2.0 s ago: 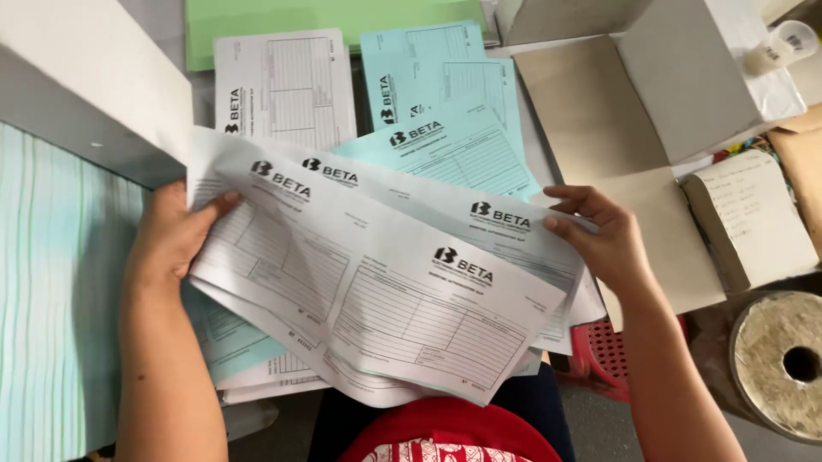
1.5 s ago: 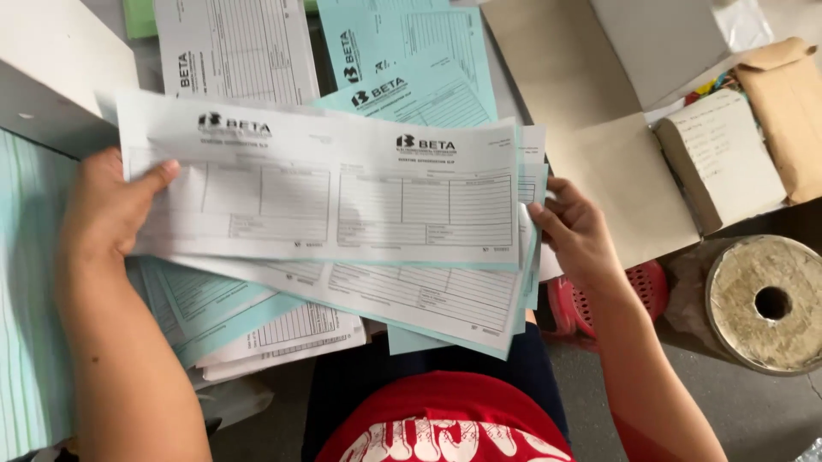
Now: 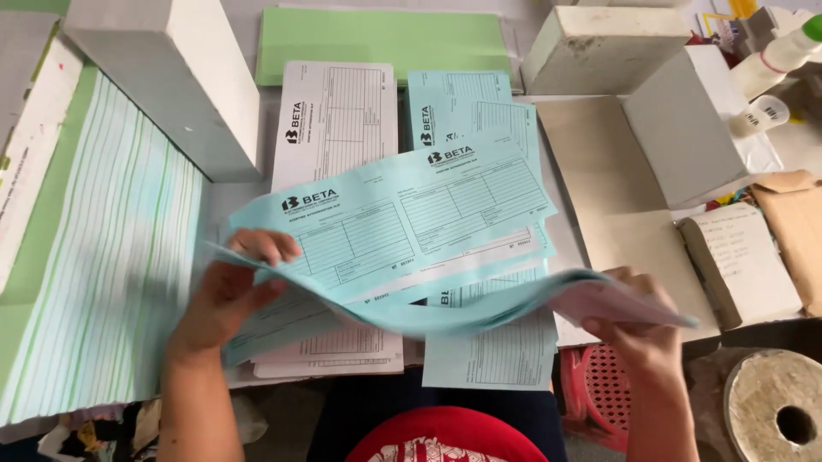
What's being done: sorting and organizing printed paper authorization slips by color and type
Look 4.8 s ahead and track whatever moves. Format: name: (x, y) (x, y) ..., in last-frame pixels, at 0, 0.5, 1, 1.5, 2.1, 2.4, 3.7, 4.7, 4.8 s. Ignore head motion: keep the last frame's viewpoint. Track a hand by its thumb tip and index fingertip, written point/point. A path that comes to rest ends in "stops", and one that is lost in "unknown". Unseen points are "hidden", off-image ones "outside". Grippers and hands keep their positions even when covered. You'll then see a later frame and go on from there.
bunch of white and blue slips: (437, 312) (422, 345) (433, 404) (437, 390) (434, 383) (403, 394) (345, 407) (350, 395) (345, 396)
blue authorization slip: (392, 218) (392, 218) (391, 230) (364, 231) (387, 235) (402, 238) (378, 232) stops
white authorization slip: (469, 261) (469, 261) (469, 261) (460, 250) (482, 254) (502, 258) (663, 97) (713, 123) (722, 128)
left hand: (271, 285)/(261, 266) (243, 394)/(257, 369) (224, 422)/(252, 396) (215, 407)/(252, 389) (232, 406)/(257, 384) (243, 379)/(272, 373) (225, 397)/(263, 384) (215, 373)/(264, 369) (215, 381)/(262, 372)
right hand: (597, 321)/(620, 307) (575, 302)/(579, 269) (534, 192)/(542, 172) (524, 197)/(510, 187) (543, 222)/(555, 210) (568, 225)/(573, 217) outside unknown

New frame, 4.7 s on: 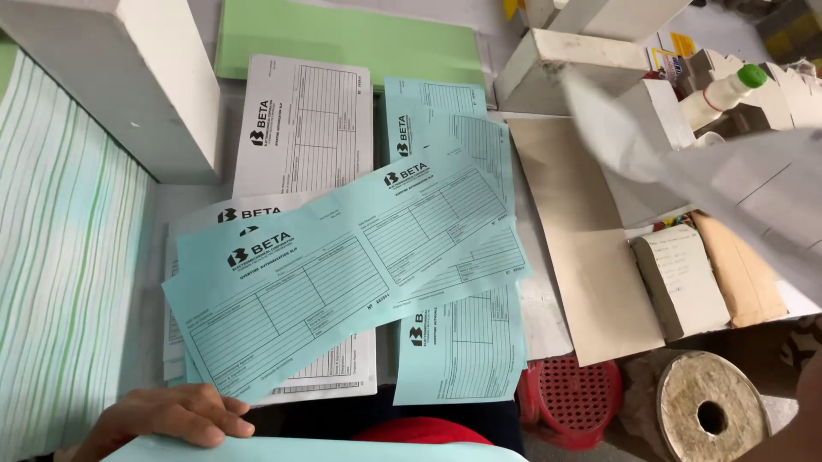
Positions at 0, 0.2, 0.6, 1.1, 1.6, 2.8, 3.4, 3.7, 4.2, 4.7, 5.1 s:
bunch of white and blue slips: (315, 452) (308, 454) outside (246, 428) (336, 334) (362, 322) (388, 292) (396, 359) (397, 399) (403, 407) (375, 365)
blue authorization slip: (353, 263) (353, 263) (353, 263) (353, 263) (315, 198) hidden hidden hidden hidden hidden hidden
white authorization slip: (670, 166) (678, 172) (403, 285) (340, 283) (370, 215) hidden hidden hidden hidden hidden hidden
left hand: (147, 440)/(210, 427) (147, 450)/(208, 431) outside/(169, 459) (74, 440)/(131, 413) (176, 389)/(169, 366) (200, 368)/(201, 344) (211, 371)/(184, 338) (225, 368)/(207, 344) (187, 414)/(199, 393) outside/(223, 433) outside/(223, 424)

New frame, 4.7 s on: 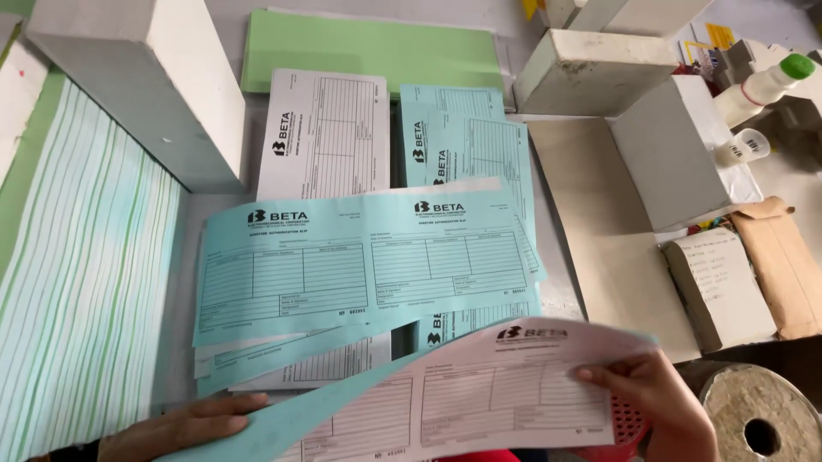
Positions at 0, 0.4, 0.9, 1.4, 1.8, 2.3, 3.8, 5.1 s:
bunch of white and blue slips: (417, 400) (389, 357) (377, 418) (346, 401) (402, 389) (404, 375) (412, 404) (400, 316)
blue authorization slip: (366, 267) (366, 267) (363, 246) (351, 265) (350, 254) (383, 241) (267, 188) hidden
white authorization slip: (462, 185) (462, 185) (460, 168) (417, 180) (420, 174) (457, 143) (397, 275) hidden
left hand: (203, 455)/(241, 418) (203, 445)/(243, 410) (225, 427)/(248, 424) (256, 380)/(286, 366) (278, 387)/(299, 376) (291, 392)/(311, 377) (249, 428)/(276, 424) (200, 306)/(144, 233)
right hand: (584, 365)/(583, 360) (561, 233)/(551, 217) (484, 213)/(487, 173) (475, 200)/(475, 167) (474, 201)/(473, 169) (550, 147)/(554, 110) (550, 267)/(559, 253) (621, 365)/(613, 335)

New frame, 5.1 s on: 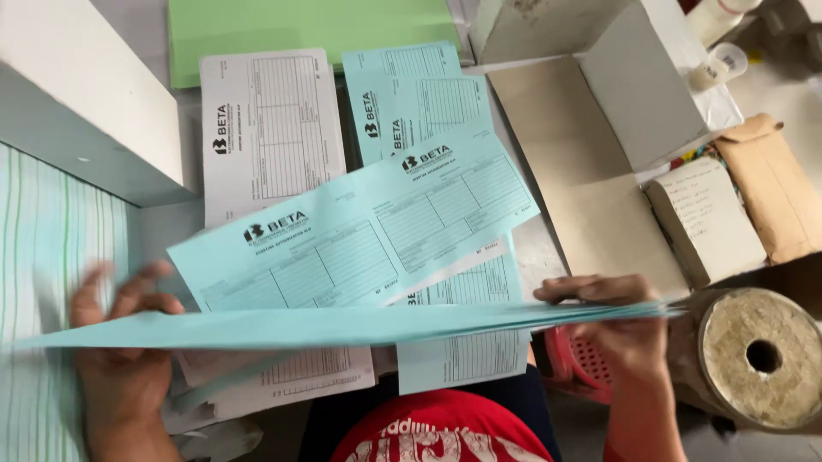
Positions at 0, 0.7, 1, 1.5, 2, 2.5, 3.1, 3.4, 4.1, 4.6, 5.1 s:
bunch of white and blue slips: (360, 326) (371, 375) (381, 409) (349, 407) (348, 400) (343, 408) (337, 422) (343, 428) (341, 435) (370, 356) (370, 296)
blue authorization slip: (360, 237) (360, 237) (363, 240) (304, 280) (312, 275) (324, 269) (358, 261) (357, 262) (357, 262) hidden hidden
white authorization slip: (469, 261) (469, 261) (469, 261) (469, 261) (408, 170) (432, 158) outside (465, 112) (308, 284) (308, 284) hidden
left hand: (154, 346)/(78, 282) (162, 418)/(179, 401) (184, 423)/(216, 402) (169, 406)/(246, 381) (177, 405)/(258, 384) (215, 381)/(266, 379) (250, 418)/(274, 396) (240, 425)/(272, 403) (239, 460)/(280, 415) (176, 378)/(174, 366) (231, 318)/(210, 295)
right hand: (600, 344)/(589, 312) (578, 308)/(575, 299) (534, 171)/(533, 162) (490, 246)/(465, 239) (473, 231)/(479, 201) (506, 194)/(513, 187) (652, 155)/(652, 149) (643, 187)/(650, 184) (542, 460)/(454, 346) (582, 319)/(566, 290) (509, 226)/(522, 219)

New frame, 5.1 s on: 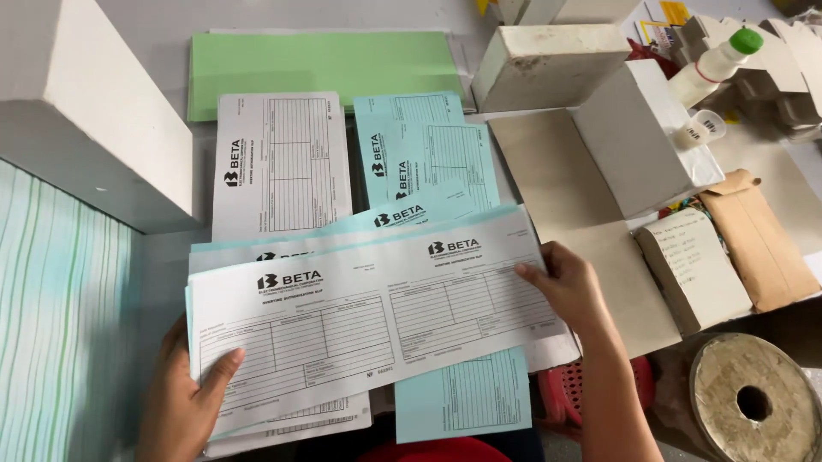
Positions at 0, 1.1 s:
bunch of white and blue slips: (379, 331) (400, 438)
left hand: (240, 348)/(220, 323) outside/(182, 452)
right hand: (516, 268)/(528, 261) (630, 365)/(602, 355)

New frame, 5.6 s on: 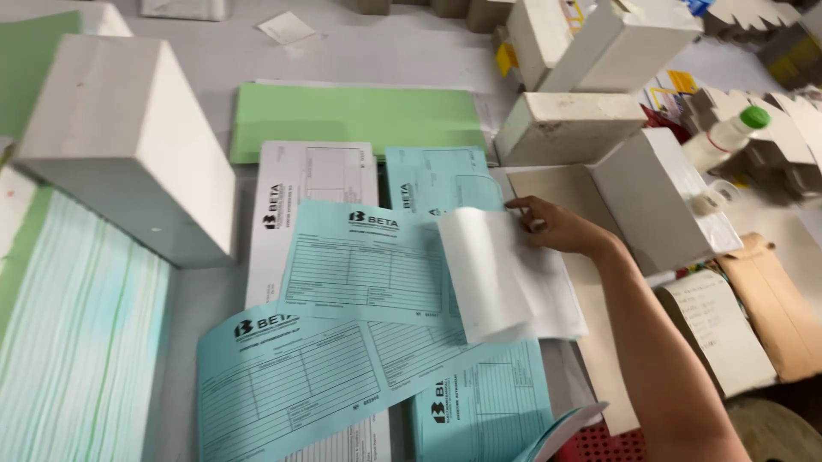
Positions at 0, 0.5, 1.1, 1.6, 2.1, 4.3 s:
bunch of white and blue slips: hidden hidden outside outside outside (480, 357)
blue authorization slip: (372, 263) (381, 268) (400, 326) (405, 329) (354, 305) hidden
white authorization slip: (507, 276) (535, 269) (350, 435) (496, 358) (471, 327) hidden
right hand: (528, 243)/(507, 200) (550, 224)/(550, 201) (573, 371)/(533, 330) (530, 299)/(520, 277) (499, 273)/(492, 262) unknown

